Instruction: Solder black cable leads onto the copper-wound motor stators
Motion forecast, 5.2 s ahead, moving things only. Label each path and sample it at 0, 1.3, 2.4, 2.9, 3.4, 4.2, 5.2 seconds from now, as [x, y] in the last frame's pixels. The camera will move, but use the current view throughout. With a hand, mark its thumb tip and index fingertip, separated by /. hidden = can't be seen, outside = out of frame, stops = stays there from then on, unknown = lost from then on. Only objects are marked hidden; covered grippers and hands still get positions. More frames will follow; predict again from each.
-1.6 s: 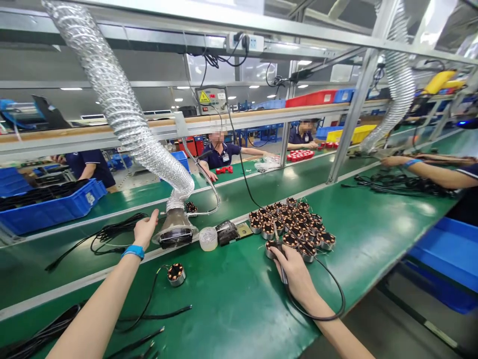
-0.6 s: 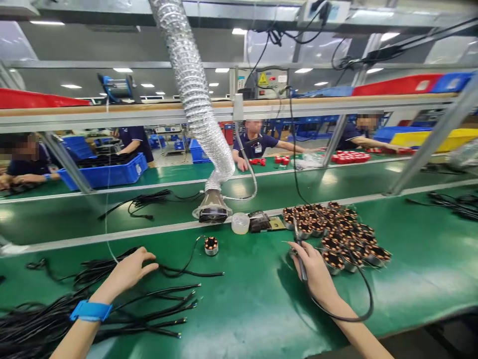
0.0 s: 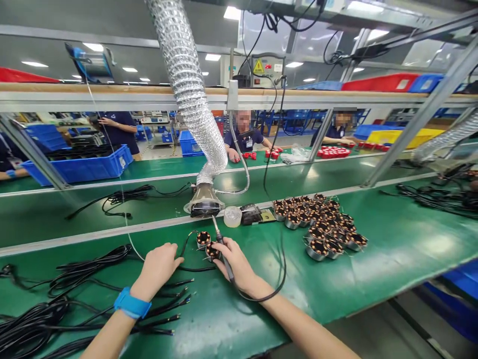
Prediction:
soldering iron: [225, 257] [224, 252] [225, 252] [229, 250] [225, 245] [203, 255] [219, 251]
thin solder wire: [128, 234] [155, 222] [158, 227] [183, 221] [174, 223] [169, 225] [161, 226]
left hand: [179, 255]/[173, 258] [204, 249]/[201, 262] [203, 245]/[202, 255] [207, 262]/[202, 267] [206, 251]/[204, 261] [204, 264]/[207, 269] [205, 255]/[201, 263]
right hand: [219, 258]/[213, 246] [213, 260]/[212, 245] [215, 257]/[213, 245] [218, 255]/[217, 242] [214, 248]/[212, 238] [196, 255]/[188, 246] [208, 252]/[207, 243]

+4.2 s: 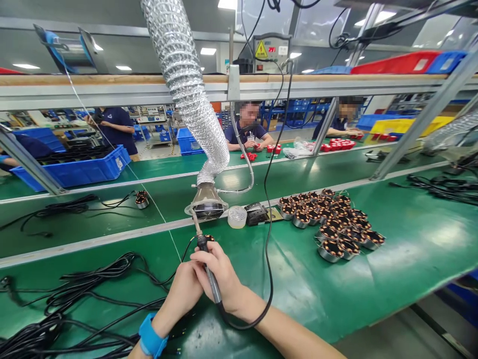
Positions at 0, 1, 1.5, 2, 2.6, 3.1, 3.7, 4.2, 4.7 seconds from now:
soldering iron: [208, 265] [225, 259] [229, 255] [248, 261] [247, 261] [248, 257] [249, 256] [226, 261] [215, 259]
thin solder wire: [169, 231] [159, 234] [156, 233] [154, 234] [151, 235] [151, 234] [152, 234] [152, 235] [156, 235]
left hand: [209, 272]/[213, 278] [209, 264]/[206, 272] [206, 257]/[204, 264] unknown
right hand: [200, 265]/[190, 256] [213, 260]/[212, 250] [217, 252]/[215, 243] [231, 252]/[224, 263] [228, 252]/[221, 264] [230, 249]/[223, 260] [233, 248]/[225, 259] [216, 252]/[208, 253] [209, 256]/[198, 248]

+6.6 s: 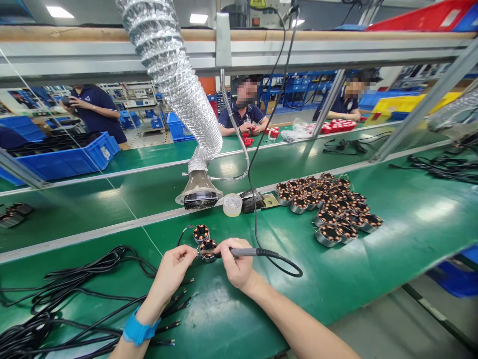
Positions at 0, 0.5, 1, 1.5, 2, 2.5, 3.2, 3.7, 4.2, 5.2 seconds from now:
soldering iron: [240, 252] [239, 251] [242, 248] [241, 248] [248, 238] [253, 226] [226, 255] [208, 257] [206, 259] [235, 262]
left hand: [200, 249]/[197, 258] [200, 250]/[198, 259] [200, 250]/[197, 259] [201, 250]/[197, 260] [200, 250]/[198, 258] [200, 251]/[198, 259] [200, 249]/[196, 259] [200, 250]/[198, 260] [204, 261]/[197, 260] [200, 255]/[196, 262]
right hand: [223, 245]/[216, 255] [222, 245]/[215, 255] [225, 241]/[217, 250] [223, 242]/[216, 252] [236, 231]/[226, 239] [241, 213]/[236, 210] [215, 245]/[208, 241] [201, 254]/[191, 242] [204, 259]/[194, 247] [222, 257]/[216, 247]

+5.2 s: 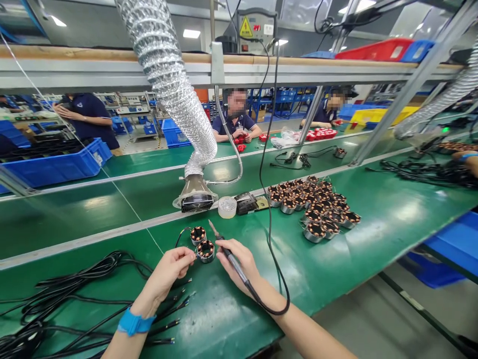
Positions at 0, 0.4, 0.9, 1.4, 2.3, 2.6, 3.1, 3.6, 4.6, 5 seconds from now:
soldering iron: [231, 257] [216, 255] [222, 257] [217, 254] [243, 268] [244, 268] [244, 269] [247, 266] [224, 251] [230, 241]
right hand: [219, 254]/[213, 244] [206, 255]/[201, 242] [208, 261]/[209, 238] [207, 260]/[205, 238] [230, 259]/[222, 266] [229, 259]/[221, 266] [229, 259]/[221, 266] [232, 256]/[224, 262] [214, 253]/[215, 228] [222, 236]/[223, 218]

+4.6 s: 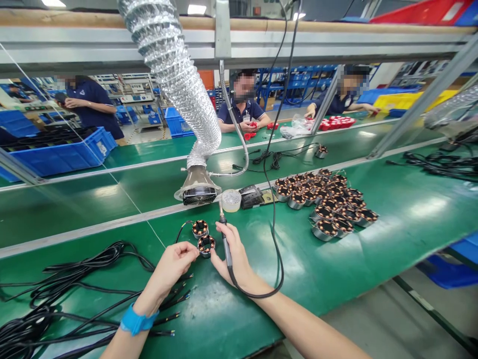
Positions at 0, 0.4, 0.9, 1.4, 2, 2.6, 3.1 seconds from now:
soldering iron: [226, 247] [232, 237] [222, 246] [221, 248] [219, 249] [216, 259] [245, 245]
thin solder wire: [147, 221] [147, 222] [145, 223] [141, 226] [144, 225] [154, 225] [158, 209]
left hand: [202, 249]/[197, 257] [202, 251]/[196, 258] [202, 250]/[196, 258] [196, 249]/[190, 258] [204, 247]/[201, 257] [202, 244]/[201, 252] [214, 246]/[210, 234]
right hand: [216, 249]/[217, 224] [225, 232]/[226, 213] [209, 257]/[213, 227] [208, 257]/[211, 230] [207, 255]/[207, 234] [211, 258]/[205, 245] [238, 235]/[238, 225]

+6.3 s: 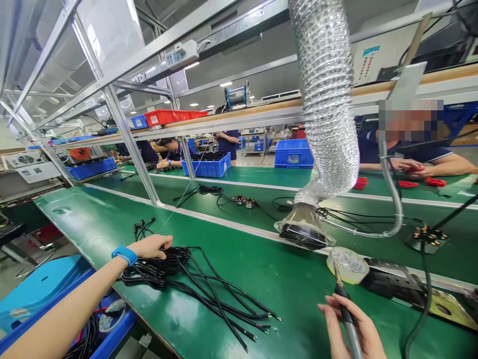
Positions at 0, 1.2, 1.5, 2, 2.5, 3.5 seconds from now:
soldering iron: hidden [347, 329] [345, 338] [347, 339] [350, 339] outside
bundled black cable: [170, 257] [181, 240] [186, 239] [188, 240] [190, 241] hidden
left hand: [163, 256]/[168, 249] [208, 248]/[207, 249] [205, 261]/[213, 262] [221, 254]/[222, 255] [240, 278]/[237, 271] unknown

